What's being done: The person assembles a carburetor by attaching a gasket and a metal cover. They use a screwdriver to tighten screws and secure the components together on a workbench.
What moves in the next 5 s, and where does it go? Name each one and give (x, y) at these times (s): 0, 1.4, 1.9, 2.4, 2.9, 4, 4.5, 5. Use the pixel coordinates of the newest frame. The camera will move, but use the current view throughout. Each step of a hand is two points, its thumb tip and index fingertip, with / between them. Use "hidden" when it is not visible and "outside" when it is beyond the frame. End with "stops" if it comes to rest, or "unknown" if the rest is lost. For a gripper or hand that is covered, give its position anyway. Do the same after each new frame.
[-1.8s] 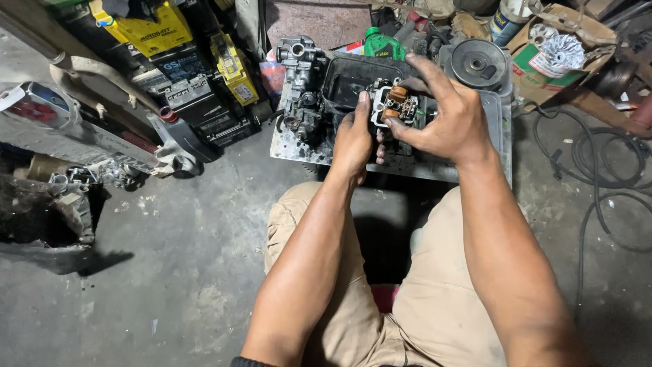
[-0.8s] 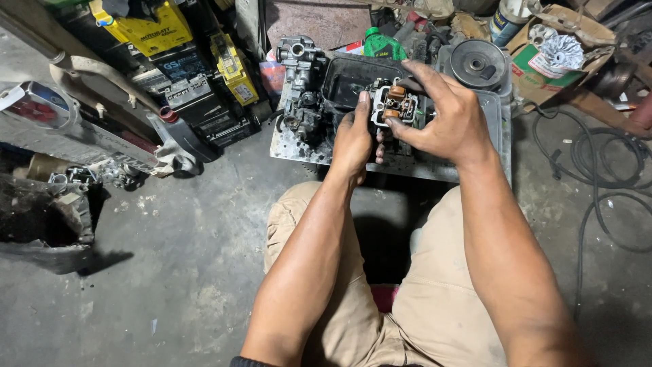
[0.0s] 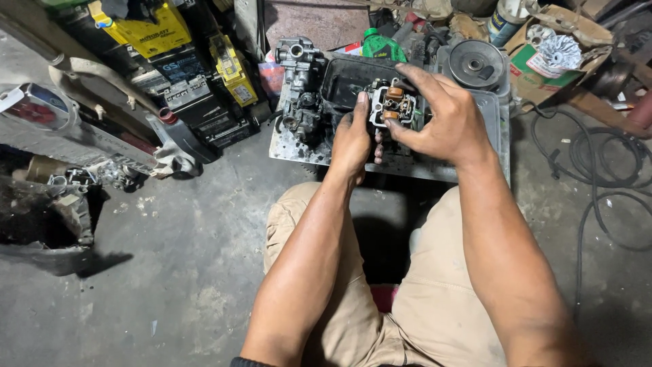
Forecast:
silver carburetor body with open float chamber: (391, 107) (389, 101) (389, 101) (386, 99) (390, 103) (369, 91) (364, 90) (363, 90)
orange twin carburetor float: (395, 104) (389, 142) (382, 144) (381, 146) (384, 150) (375, 140) stops
left hand: (359, 96)/(376, 119) (366, 91)/(363, 111) (363, 92)/(358, 112) (361, 95)/(365, 115) (370, 93)/(363, 111) (338, 92)/(345, 109) stops
right hand: (394, 118)/(401, 65) (381, 155)/(393, 121) (374, 159)/(380, 138) (421, 109)/(421, 95) (407, 107)/(411, 103) (397, 140)/(402, 128) (384, 144)/(391, 126) (381, 146)/(391, 126)

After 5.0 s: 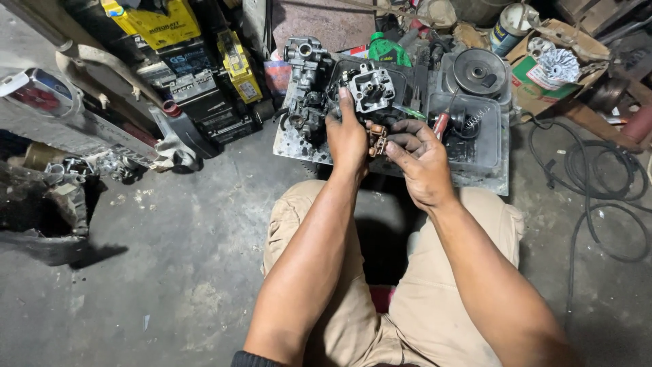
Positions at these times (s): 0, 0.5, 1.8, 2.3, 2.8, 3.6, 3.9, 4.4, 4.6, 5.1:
silver carburetor body with open float chamber: (370, 90) (372, 76) (358, 61) (356, 68) (384, 87) stops
orange twin carburetor float: (377, 140) (378, 124) (374, 112) (380, 110) (400, 69) (397, 84) stops
left hand: (344, 90)/(347, 110) (346, 75)/(353, 101) (335, 63)/(339, 86) (331, 70)/(338, 92) (357, 81)/(371, 106) (364, 83)/(372, 110) stops
right hand: (386, 144)/(397, 125) (390, 131)/(407, 103) (380, 138)/(384, 93) (377, 132)/(385, 95) (404, 91)/(405, 45) (401, 103)/(405, 64) stops

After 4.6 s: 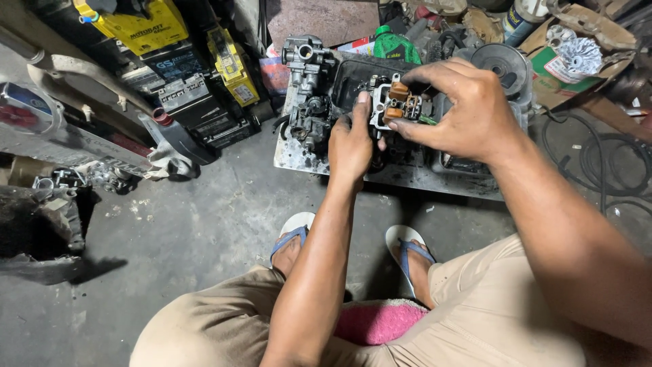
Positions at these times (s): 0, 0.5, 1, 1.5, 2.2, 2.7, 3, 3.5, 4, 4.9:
orange twin carburetor float: (398, 103) (399, 103) (400, 103) (399, 103) (400, 104) (399, 106) (400, 107) (400, 103) (400, 103) (411, 95)

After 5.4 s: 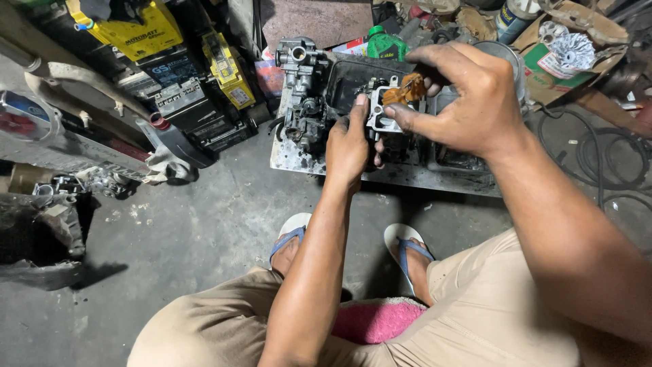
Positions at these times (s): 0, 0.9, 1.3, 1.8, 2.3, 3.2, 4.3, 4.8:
silver carburetor body with open float chamber: (386, 107) (379, 93) (378, 92) (380, 92) (382, 93) (376, 91) (372, 103) (372, 103)
orange twin carburetor float: (405, 91) (429, 85) (429, 90) (428, 91) (438, 80) (413, 73) (399, 93) (400, 92)
left hand: (359, 100)/(377, 122) (355, 106)/(367, 104) (357, 106)/(373, 103) (358, 106)/(376, 105) (357, 108)/(375, 103) (365, 112)/(363, 114) (388, 131)/(391, 129) (389, 132)/(385, 132)
right hand: (397, 108)/(410, 57) (404, 90)/(400, 53) (402, 94)/(405, 76) (398, 99)/(398, 88) (406, 89)/(407, 76) (405, 102)/(412, 40) (375, 106)/(407, 70) (379, 107)/(422, 62)

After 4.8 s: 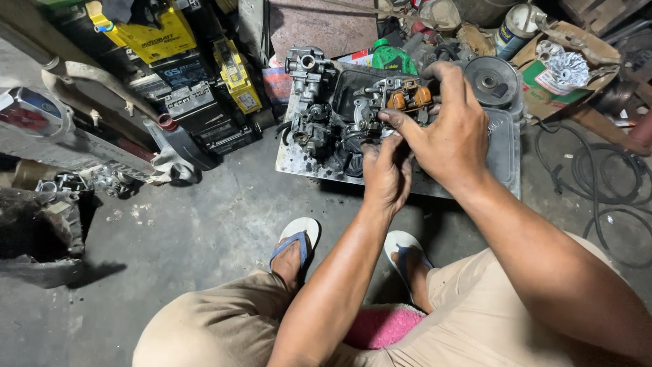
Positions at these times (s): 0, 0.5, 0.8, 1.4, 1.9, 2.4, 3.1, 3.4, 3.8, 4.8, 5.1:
orange twin carburetor float: (409, 99) (405, 100) (404, 99) (400, 100) (399, 99) (400, 99) (396, 100) stops
right hand: (387, 112)/(430, 70) (388, 111)/(413, 83) (389, 112)/(409, 80) (382, 115)/(403, 85) (381, 114)/(404, 83) (386, 112)/(406, 81) (384, 108)/(401, 91) (383, 112)/(399, 89) (386, 110)/(414, 74) (392, 121)/(408, 81) (393, 120)/(409, 77)

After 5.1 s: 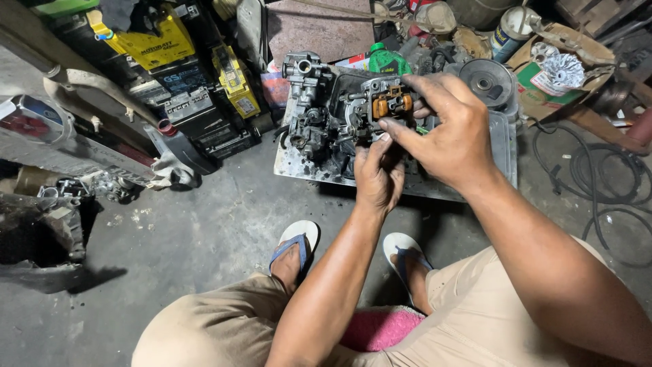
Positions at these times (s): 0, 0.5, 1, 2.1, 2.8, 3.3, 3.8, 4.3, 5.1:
silver carburetor body with open float chamber: (375, 109) (376, 109) (377, 109) (380, 106) (377, 107) (380, 106) (383, 107) (386, 111) (383, 121)
orange twin carburetor float: (392, 105) (393, 104) (393, 104) (388, 100) (384, 102) (386, 101) (388, 102) (395, 108) (389, 118)
left hand: (384, 139)/(391, 140) (387, 138)/(393, 132) (387, 138)/(396, 137) (383, 132)/(385, 131) (379, 129)/(378, 135) (382, 133)/(378, 141) (382, 131)/(381, 137) (385, 133)/(377, 143) (360, 121)/(385, 127)
right hand: (389, 122)/(404, 79) (391, 120)/(405, 80) (390, 120)/(408, 86) (386, 113)/(406, 83) (383, 113)/(399, 87) (387, 113)/(405, 85) (390, 118)/(400, 80) (403, 115)/(403, 93) (398, 154)/(404, 103)

